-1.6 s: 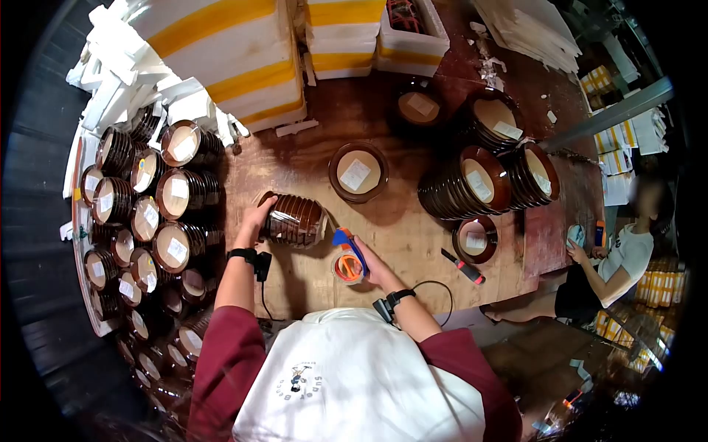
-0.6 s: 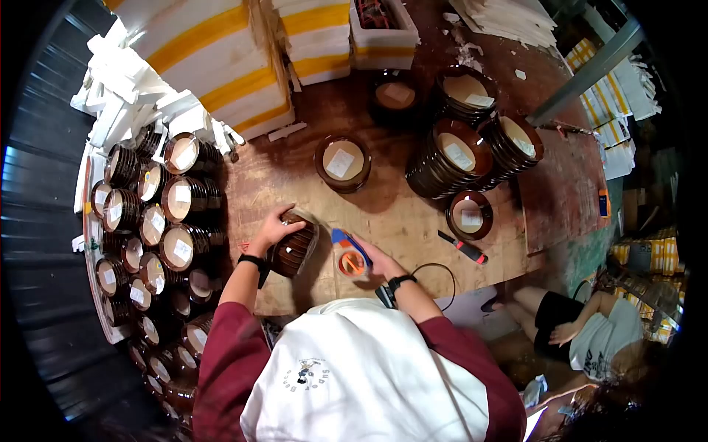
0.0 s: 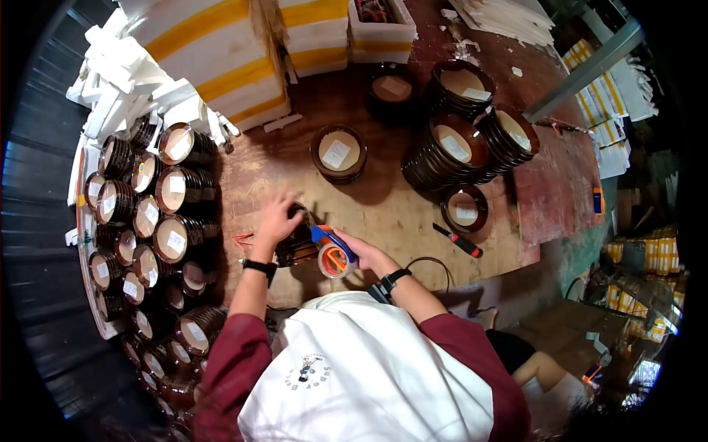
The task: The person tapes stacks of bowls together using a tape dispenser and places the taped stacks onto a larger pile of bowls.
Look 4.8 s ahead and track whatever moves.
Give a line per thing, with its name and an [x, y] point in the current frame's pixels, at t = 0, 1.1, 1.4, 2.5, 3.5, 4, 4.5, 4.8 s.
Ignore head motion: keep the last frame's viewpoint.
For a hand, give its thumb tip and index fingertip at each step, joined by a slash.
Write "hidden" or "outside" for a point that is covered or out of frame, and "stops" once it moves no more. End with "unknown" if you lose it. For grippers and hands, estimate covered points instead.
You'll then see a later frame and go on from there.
stack of brown glazed bowls: [297, 241] [307, 236] [303, 235] [301, 242] [299, 241] [293, 240] [278, 240] [287, 251]
blue and orange tape dispenser: [334, 251] [335, 273] [333, 277] [390, 230] [394, 233] [387, 231] stops
left hand: [307, 215]/[297, 192] [288, 200]/[280, 199] [290, 200]/[278, 195] [312, 219]/[286, 205] [294, 214]/[280, 209] [276, 218]/[272, 211] [255, 220]/[267, 224] [256, 237]/[264, 246]
right hand: [334, 229]/[321, 241] [319, 264]/[331, 267] [318, 265]/[332, 275] [390, 237]/[404, 234] [375, 254]/[385, 244] [324, 246]/[318, 224] [292, 232]/[292, 220] [289, 233]/[292, 225]

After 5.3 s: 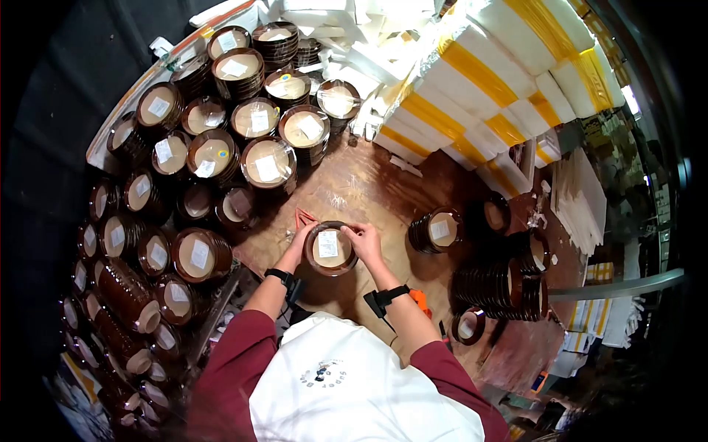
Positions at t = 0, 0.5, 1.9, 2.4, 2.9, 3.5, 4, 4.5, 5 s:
stack of brown glazed bowls: [330, 248] [341, 246] [169, 253] [147, 247] [137, 251] [146, 251] stops
left hand: [314, 223]/[324, 228] [313, 224]/[329, 227] [131, 275]/[148, 268] [136, 258]/[132, 271] [155, 278]/[118, 263] [160, 277]/[122, 268] [158, 293]/[129, 281] [221, 287]/[230, 278] [357, 338]/[394, 344]
right hand: [344, 230]/[346, 227] [360, 248]/[348, 245] [139, 217]/[147, 245] [121, 223]/[131, 239] [126, 232]/[140, 236] [144, 222]/[147, 229] [163, 224]/[163, 226] [315, 311]/[272, 295] [446, 365]/[427, 348]

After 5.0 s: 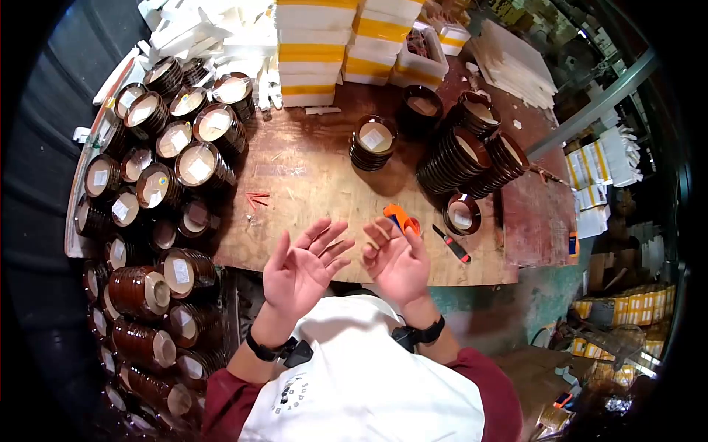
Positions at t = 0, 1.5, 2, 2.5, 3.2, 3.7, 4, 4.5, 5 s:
left hand: [286, 229]/[326, 219] [340, 293]/[346, 283] [312, 305]/[316, 296] [290, 298]/[299, 295] [342, 257]/[347, 255] [355, 216]/[356, 226] [359, 222]/[360, 235] [345, 243]/[345, 253] [318, 252]/[322, 256]
right hand: [414, 228]/[377, 218] [376, 321]/[359, 309] [339, 345]/[316, 328] [315, 333]/[303, 308] [400, 234]/[363, 246] [417, 230]/[405, 235] [409, 241]/[405, 247] [416, 230]/[414, 233] [408, 237]/[406, 240]

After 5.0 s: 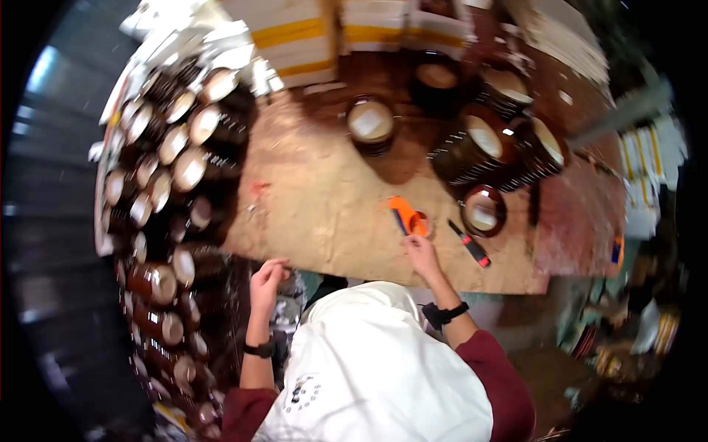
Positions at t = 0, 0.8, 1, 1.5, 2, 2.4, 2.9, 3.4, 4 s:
stack of brown glazed bowls: [370, 125] [370, 125] [370, 125] [370, 125] [370, 125] [370, 125] [371, 124] [362, 144] [338, 220]
left hand: [280, 265]/[288, 267] [219, 309]/[234, 268] [250, 299]/[238, 264] [242, 273]/[220, 251] [240, 281]/[238, 279] [282, 225]/[279, 211] [345, 100]/[358, 108] [338, 123]/[353, 126] [314, 207]/[329, 204]
right hand: [405, 241]/[404, 243] [271, 243]/[256, 269] [239, 247]/[237, 262] [253, 257]/[253, 266] [277, 263]/[280, 255] [374, 180]/[376, 185] [403, 118]/[396, 123] [394, 137]/[382, 137] [369, 205]/[358, 202]

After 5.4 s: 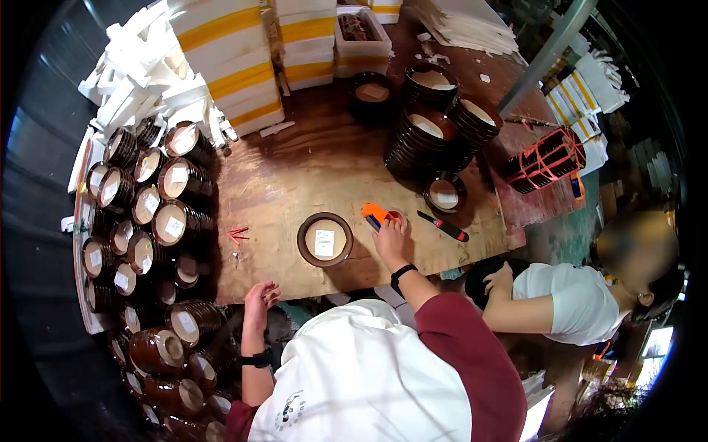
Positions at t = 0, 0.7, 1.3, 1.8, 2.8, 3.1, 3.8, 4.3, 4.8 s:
blue and orange tape dispenser: [382, 219] [358, 251] [346, 283] [334, 281] [325, 214] [306, 225] [309, 220] [311, 221] [326, 214]
left hand: [262, 284]/[270, 284] [269, 272]/[277, 268] [306, 285]/[302, 282] [294, 259]/[291, 262] [246, 250]/[245, 256] [276, 242]/[275, 247] [303, 244]/[300, 249] [297, 243]/[297, 251] [293, 241]/[311, 246]
right hand: [375, 233]/[387, 224] [365, 276]/[361, 255] [362, 307]/[355, 287] [358, 300]/[353, 282] [296, 224]/[321, 220] [275, 244]/[301, 236] [274, 233]/[307, 223] [284, 231]/[310, 231] [311, 221]/[336, 221]

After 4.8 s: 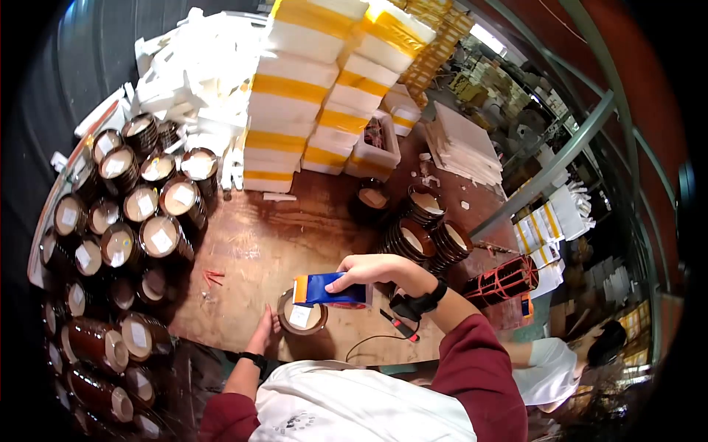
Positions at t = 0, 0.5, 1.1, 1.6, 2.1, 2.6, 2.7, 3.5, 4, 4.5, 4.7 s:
blue and orange tape dispenser: [331, 290] [356, 295] [364, 298] [368, 309] [401, 312] [349, 315] [344, 315] [341, 316] [370, 331] [382, 336] [383, 337]
left hand: [266, 303]/[282, 313] [301, 317]/[279, 295] [331, 332]/[315, 288] [325, 327]/[315, 289] [324, 328]/[316, 288] [325, 327]/[317, 288] [326, 326]/[318, 287] [327, 327]/[318, 286] [329, 332]/[331, 317] [346, 334]/[343, 324] [329, 295]/[322, 285]
right hand: [328, 291]/[341, 296] [359, 294]/[361, 300] [372, 299]/[368, 303] [375, 313]/[374, 313] [403, 312]/[408, 314] [347, 316]/[356, 312] [341, 316]/[352, 313] [337, 315]/[346, 312] [370, 329]/[379, 339] [384, 334]/[384, 345] [385, 334]/[385, 346]

